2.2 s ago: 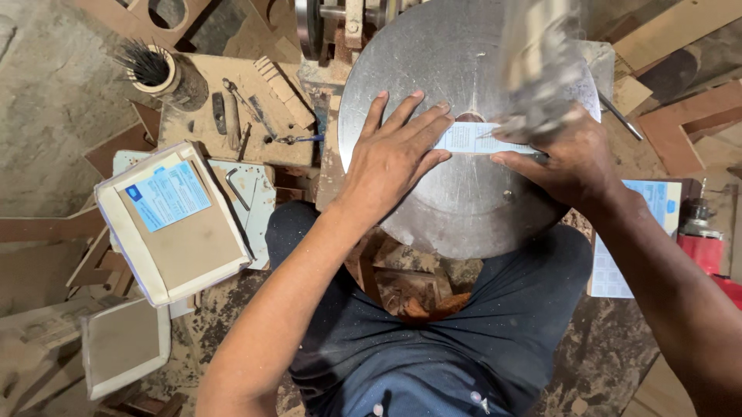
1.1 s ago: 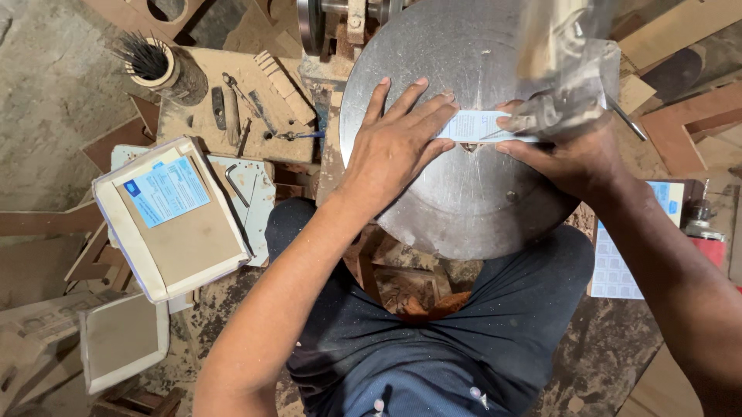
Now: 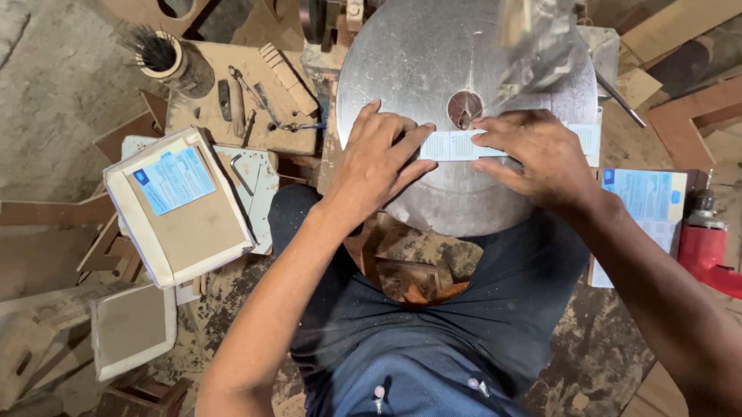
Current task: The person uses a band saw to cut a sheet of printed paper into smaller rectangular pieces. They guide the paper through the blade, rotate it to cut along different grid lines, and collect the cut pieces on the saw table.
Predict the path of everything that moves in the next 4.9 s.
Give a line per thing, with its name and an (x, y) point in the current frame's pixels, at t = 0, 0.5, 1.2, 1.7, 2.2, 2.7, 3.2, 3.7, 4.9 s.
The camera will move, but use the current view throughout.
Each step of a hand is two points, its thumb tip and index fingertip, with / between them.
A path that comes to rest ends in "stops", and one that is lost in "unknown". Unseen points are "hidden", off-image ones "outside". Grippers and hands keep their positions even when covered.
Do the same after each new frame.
printed paper strip: (475, 145) (478, 147) (478, 133) (477, 129) (477, 128) (477, 128) (474, 124) (473, 123) (472, 117)
left hand: (431, 167)/(431, 129) (447, 165)/(447, 126) (455, 154)/(458, 115) (456, 152)/(457, 112) (457, 150)/(457, 110) (458, 148)/(457, 106) (458, 146)/(457, 105) (458, 145)/(457, 103) (458, 137)/(457, 98)
right hand: (477, 170)/(479, 142) (485, 169)/(490, 145) (496, 157)/(499, 128) (495, 155)/(499, 127) (496, 153)/(499, 124) (495, 151)/(500, 125) (495, 150)/(502, 123) (495, 146)/(502, 122) (496, 139)/(504, 123)

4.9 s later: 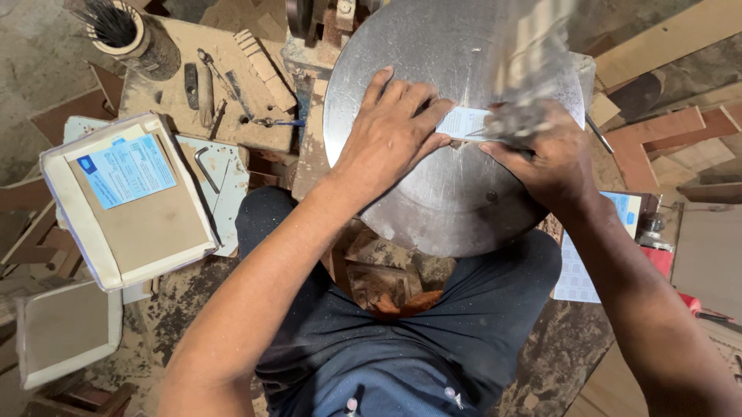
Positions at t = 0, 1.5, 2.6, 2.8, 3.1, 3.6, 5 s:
printed paper strip: (466, 124) (468, 175) stops
small printed square piece: hidden hidden (526, 165) (538, 174) (521, 202) hidden hidden
left hand: (447, 143)/(449, 103) (283, 223)/(272, 191) (351, 208)/(354, 185) (345, 206)/(346, 180) (355, 229)/(358, 202) (385, 263)/(383, 246) (317, 354)/(277, 361)
right hand: (484, 147)/(492, 132) (503, 157)/(516, 126) (539, 172)/(539, 144) (549, 186)/(540, 152) (540, 196)/(531, 177) (512, 276)/(507, 264) (483, 350)/(476, 342)

